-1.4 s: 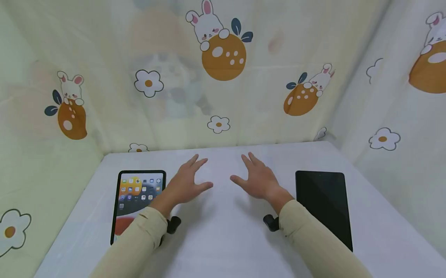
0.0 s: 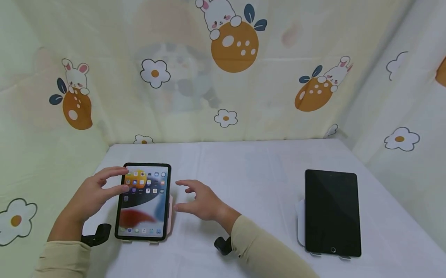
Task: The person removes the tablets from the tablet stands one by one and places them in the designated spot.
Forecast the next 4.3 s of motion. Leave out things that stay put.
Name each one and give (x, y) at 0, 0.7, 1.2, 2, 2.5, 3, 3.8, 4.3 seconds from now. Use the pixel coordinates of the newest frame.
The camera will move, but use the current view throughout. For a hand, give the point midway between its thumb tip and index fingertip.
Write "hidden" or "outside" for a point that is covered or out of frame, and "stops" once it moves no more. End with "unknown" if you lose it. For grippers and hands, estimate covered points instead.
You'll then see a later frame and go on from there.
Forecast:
small tablet with colorful home screen: (144, 202) (144, 202) (143, 201) (159, 191) (185, 182) (205, 180) (216, 179) (216, 181)
left hand: (140, 177) (140, 178) (144, 179) (157, 170) (181, 162) (201, 160) (214, 160) (215, 163)
right hand: (184, 192) (172, 190) (170, 187) (187, 172) (214, 163) (232, 164) (242, 164) (241, 166)

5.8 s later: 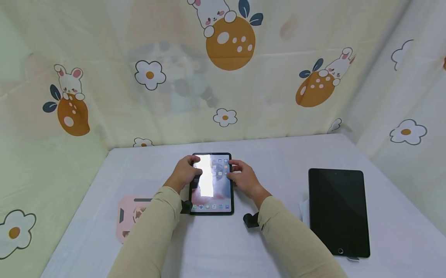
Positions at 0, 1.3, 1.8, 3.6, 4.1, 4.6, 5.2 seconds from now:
left hand: (209, 165) (210, 165) (210, 165) (267, 172) (293, 179) (306, 181) (321, 186)
right hand: (235, 167) (230, 170) (229, 172) (322, 167) (375, 174) (374, 178) (364, 183)

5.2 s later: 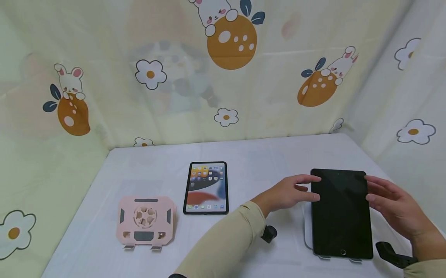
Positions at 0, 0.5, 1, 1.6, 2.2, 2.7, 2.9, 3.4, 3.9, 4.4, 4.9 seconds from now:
large black tablet: (341, 212) (341, 213) (341, 213) (339, 212) (316, 209) (297, 202) (286, 197) (268, 190) (257, 188) (252, 186) (251, 184)
left hand: (323, 187) (329, 189) (328, 188) (324, 186) (306, 179) (288, 171) (278, 168) (259, 164) (249, 163) (246, 163) (246, 161)
right hand: (367, 184) (364, 185) (362, 185) (364, 183) (346, 182) (327, 173) (316, 168) (294, 162) (281, 162) (276, 160) (274, 157)

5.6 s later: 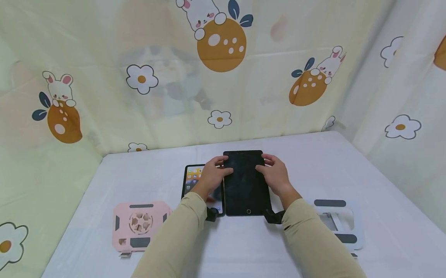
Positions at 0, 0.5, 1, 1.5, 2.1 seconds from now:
right hand: (265, 158) (263, 162) (262, 164) stops

